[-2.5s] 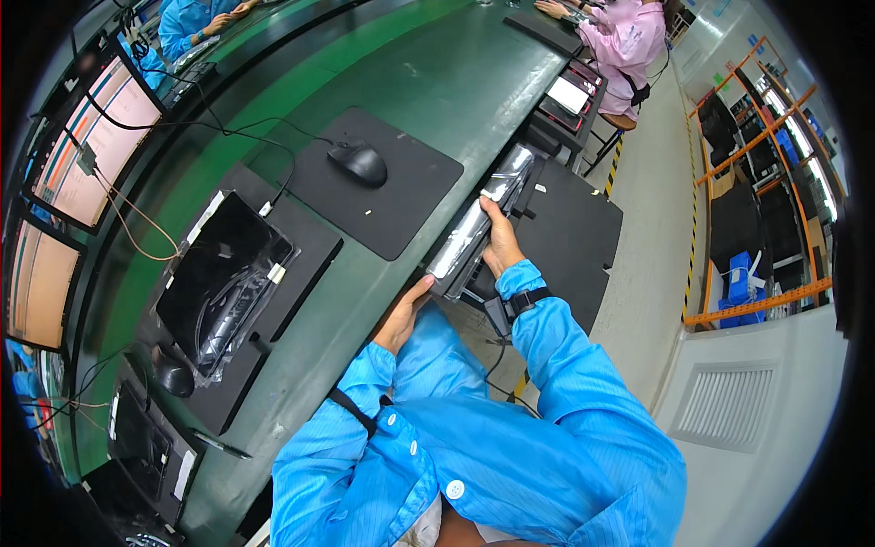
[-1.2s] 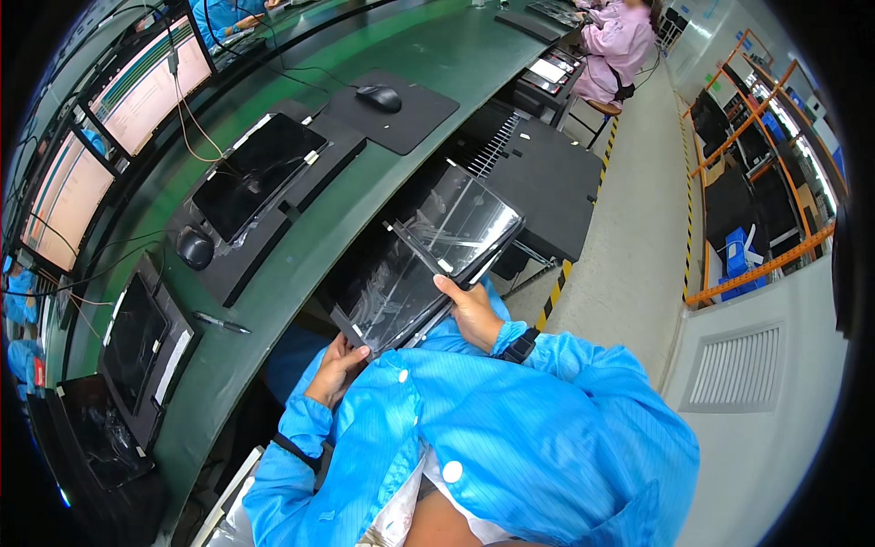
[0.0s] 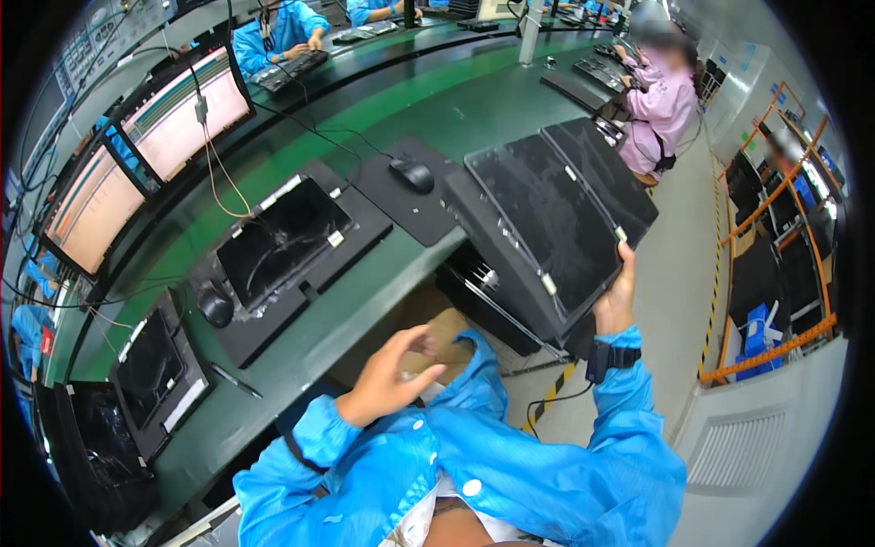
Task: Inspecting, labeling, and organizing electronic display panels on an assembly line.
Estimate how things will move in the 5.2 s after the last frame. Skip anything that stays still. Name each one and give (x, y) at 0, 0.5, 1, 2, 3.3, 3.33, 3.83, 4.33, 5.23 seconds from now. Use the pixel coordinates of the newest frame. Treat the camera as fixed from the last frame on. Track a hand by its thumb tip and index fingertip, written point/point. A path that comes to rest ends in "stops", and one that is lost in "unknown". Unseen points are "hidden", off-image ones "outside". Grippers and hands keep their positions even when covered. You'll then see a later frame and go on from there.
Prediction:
stack of foam trays with panels: (547, 232) (508, 115) (483, 122) (458, 122) stops
film-wrapped display panel: (283, 242) (283, 242) (283, 242) (283, 242) (255, 258) (254, 261) (171, 318) outside (183, 503)
film-wrapped display panel: (608, 171) (556, 116) (534, 125) (517, 124) stops
film-wrapped display panel: (544, 219) (486, 100) (468, 100) (455, 97) stops
black foam sheet: (584, 259) (584, 259) (584, 259) (543, 258) hidden hidden hidden hidden hidden
left hand: (436, 373)/(425, 327) (290, 380)/(276, 363) (288, 388)/(282, 377) (275, 390)/(282, 386) (333, 265)/(291, 239) (334, 264)/(292, 237) (249, 310)/(226, 296) outside (305, 360)/(301, 352)
right hand: (624, 241)/(600, 228) (531, 126)/(527, 133) (487, 119)/(489, 142) (563, 285)/(568, 287) (346, 190)/(341, 185) (345, 189)/(341, 185) (347, 160)/(326, 143) (285, 334)/(270, 326) (401, 184)/(404, 155)

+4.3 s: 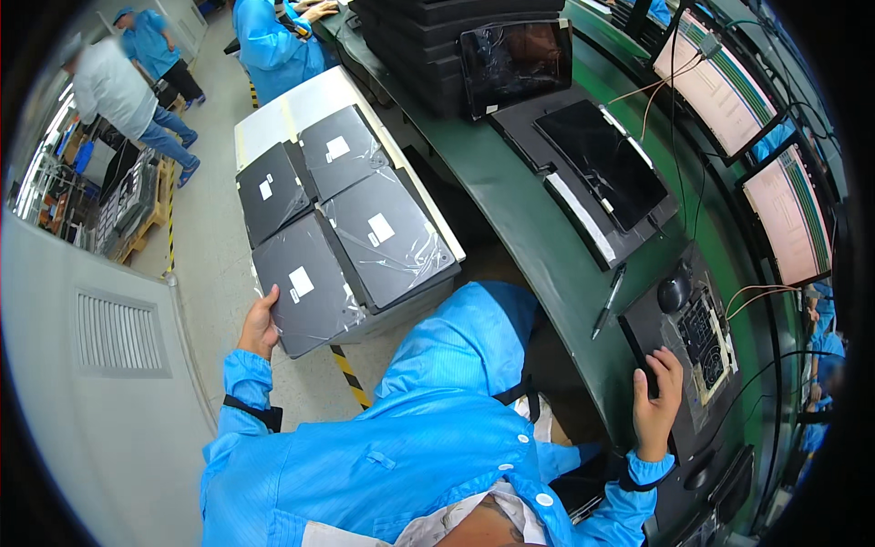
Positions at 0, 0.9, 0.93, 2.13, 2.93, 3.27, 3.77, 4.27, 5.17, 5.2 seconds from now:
film-wrapped display panel: (306, 284) (301, 246) stops
film-wrapped display panel: (691, 545) (691, 545) (691, 545) (691, 545) (697, 468) (672, 354) (681, 333) (682, 343) (695, 366) (696, 366)
black cable with white plug: (721, 445) (721, 445) (721, 445) (721, 445) (712, 439) (709, 437) (688, 459) (692, 433) stops
left hand: (275, 281)/(287, 278) (615, 391)/(625, 391) (619, 395)/(628, 395) (618, 383)/(623, 385) (686, 393)/(669, 436) (619, 343)/(636, 323) (615, 313)/(631, 312) (617, 332)/(635, 322) (631, 363)/(644, 357) (633, 366)/(647, 359)
right hand: (643, 375)/(652, 360) (698, 460)/(716, 461) (697, 458)/(714, 459) (698, 497)/(719, 503) (662, 513)/(671, 510) (691, 449)/(685, 458) (681, 457)/(677, 444) (688, 416)/(692, 401) (688, 415)/(685, 408) (689, 416)/(686, 409)

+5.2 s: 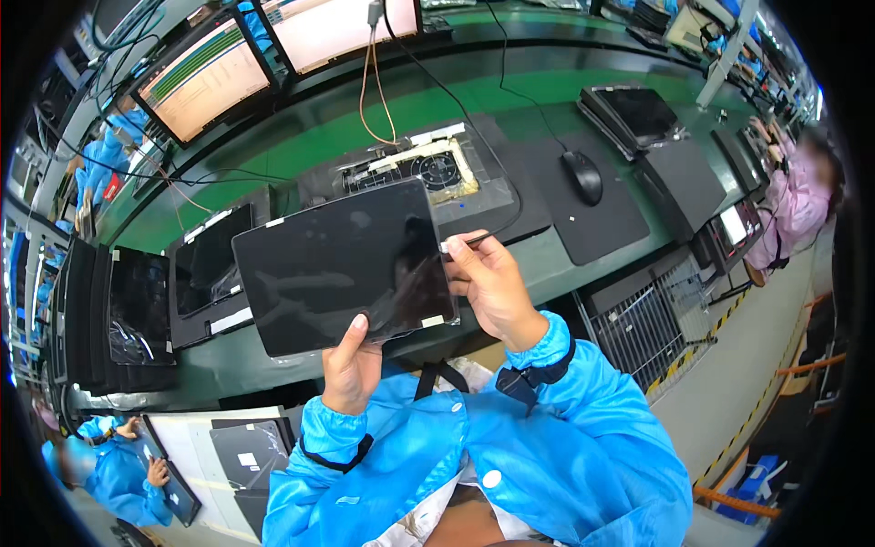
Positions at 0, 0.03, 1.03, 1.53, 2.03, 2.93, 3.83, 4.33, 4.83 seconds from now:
film-wrapped display panel: (344, 269) (348, 266) (427, 185) stops
film-wrapped display panel: (208, 264) (208, 264) (208, 264) (208, 264) (210, 268) (127, 310) stops
black cable with white plug: (492, 232) (495, 229) (523, 148) (511, 158) hidden hidden hidden hidden hidden
black connector cable: hidden hidden (271, 229) (271, 229) (268, 232) (282, 242) (282, 242) hidden hidden
left hand: (359, 320)/(364, 296) (363, 318)/(368, 292) (411, 261)/(373, 220) (399, 252)/(373, 224) (255, 292)/(218, 269) (125, 331)/(127, 325) (132, 332)/(121, 342) (285, 327)/(255, 301) (303, 330)/(294, 311)
right hand: (454, 240)/(449, 239) (458, 236)/(452, 236) (485, 160)/(491, 178) (498, 191)/(509, 169) (279, 239)/(279, 223) (306, 227)/(305, 183) (313, 239)/(309, 208) (316, 231)/(317, 181) (625, 150)/(633, 130)

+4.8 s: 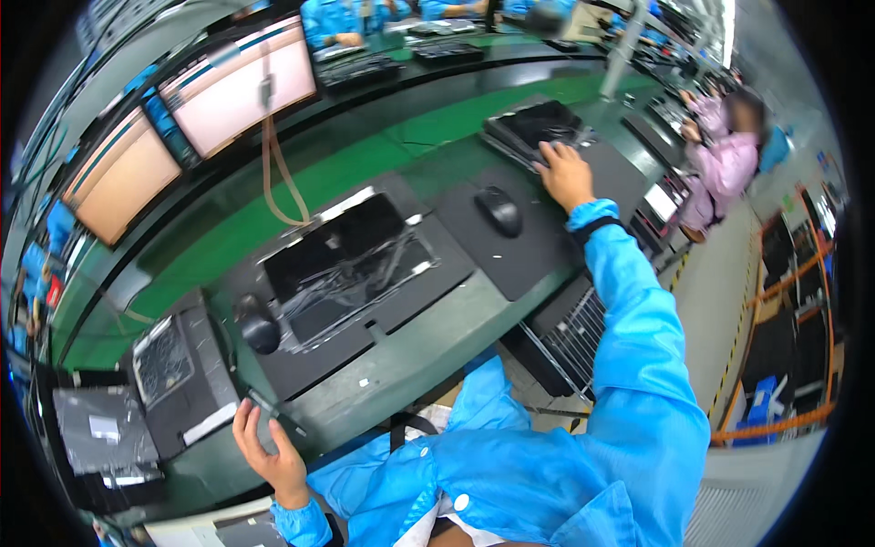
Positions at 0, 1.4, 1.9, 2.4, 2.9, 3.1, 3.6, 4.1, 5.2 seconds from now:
film-wrapped display panel: (543, 130) (198, 490) (196, 472) (204, 467) (166, 377) (170, 373) (171, 371) stops
black pen: (273, 409) (273, 409) (273, 409) (273, 409) (273, 409) (273, 409) (273, 409) (273, 409) outside
black connector cable: hidden (249, 362) (224, 429) (230, 407) (222, 323) stops
left hand: (269, 425)/(256, 409) (216, 518)/(205, 498) (212, 499)/(204, 479) (218, 492)/(205, 471) (172, 391)/(179, 376) (171, 392)/(193, 376) (189, 425)/(167, 423) (243, 532)/(228, 525) outside
right hand: (538, 169)/(543, 147) (242, 376)/(237, 370) (216, 456)/(208, 443) (228, 450)/(220, 440) (217, 408)/(192, 396) (222, 389)/(198, 385) (221, 395)/(206, 388) (282, 419)/(286, 401) outside

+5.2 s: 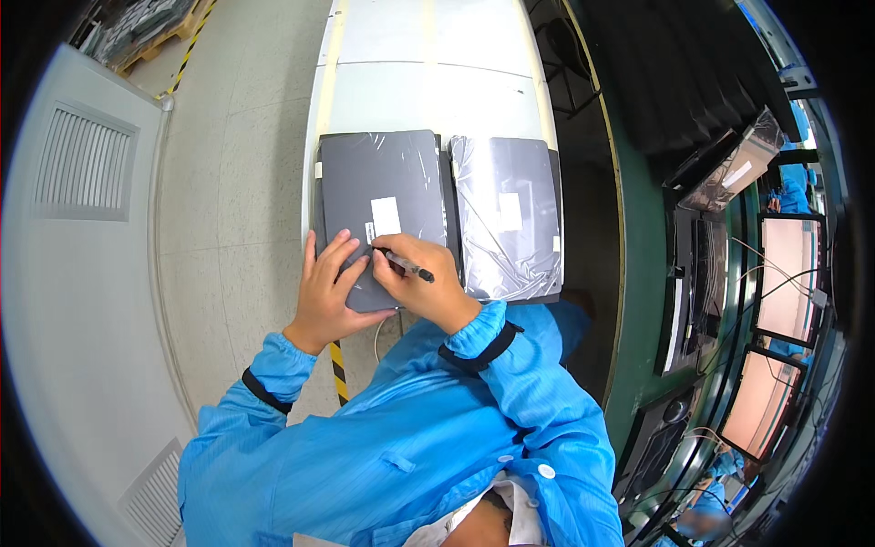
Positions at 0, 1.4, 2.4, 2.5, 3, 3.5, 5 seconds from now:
film-wrapped display panel: (383, 219) (388, 124) hidden hidden (415, 41) stops
film-wrapped display panel: (734, 167) (734, 167) (734, 167) (734, 167) (734, 167) (734, 167) (500, 185)
black foam tray: hidden hidden outside outside (512, 269) (415, 174) (415, 174)
foam tray stack with panels: (448, 219) (463, 132) hidden hidden (472, 44) stops
black pen: (405, 264) (657, 392) (644, 406) (644, 406) (644, 406) hidden (649, 399)
left hand: (389, 311)/(370, 260) (411, 197)/(437, 162) (593, 401)/(596, 386) (617, 428)/(612, 409) (362, 228)/(372, 196) (543, 213)/(546, 167) (453, 213)/(427, 160)
right hand: (379, 258)/(378, 244) (633, 410)/(637, 415) outside outside (580, 416)/(597, 407) (674, 368)/(684, 363) (635, 398)/(641, 412)

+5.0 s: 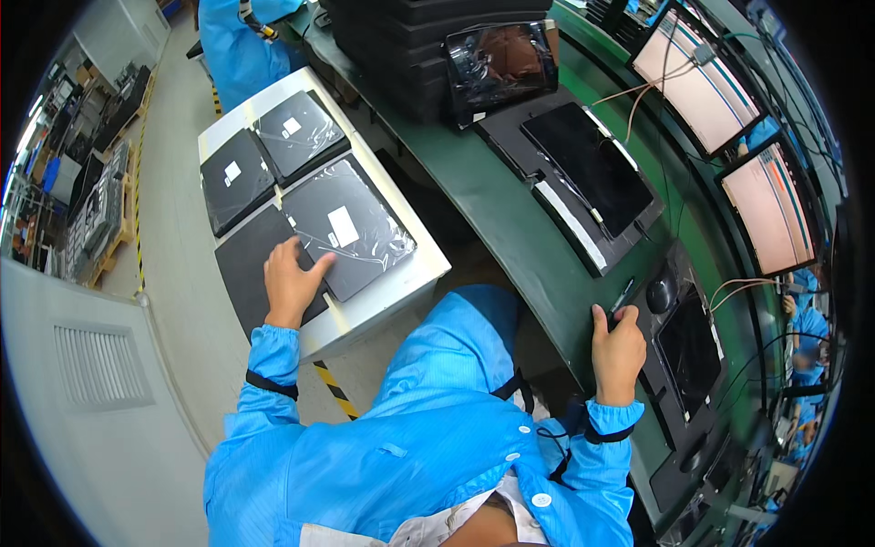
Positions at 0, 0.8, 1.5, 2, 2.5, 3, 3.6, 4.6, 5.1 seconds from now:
black pen: (621, 299) (525, 290) (403, 245) (609, 293) stops
left hand: (332, 266)/(295, 242) (357, 298)/(332, 241) (354, 295)/(327, 246) (439, 307)/(444, 273) (599, 446)/(615, 409) (583, 495)/(609, 477) (566, 474)/(592, 463) (605, 353)/(613, 352) (659, 390)/(686, 361)
right hand: (600, 309)/(620, 317) (476, 305)/(478, 299) (367, 243)/(365, 236) (597, 307)/(607, 328) (756, 322)/(740, 332) (613, 295)/(623, 298) (693, 337)/(691, 351) (703, 473)/(716, 472) (695, 404)/(704, 392)

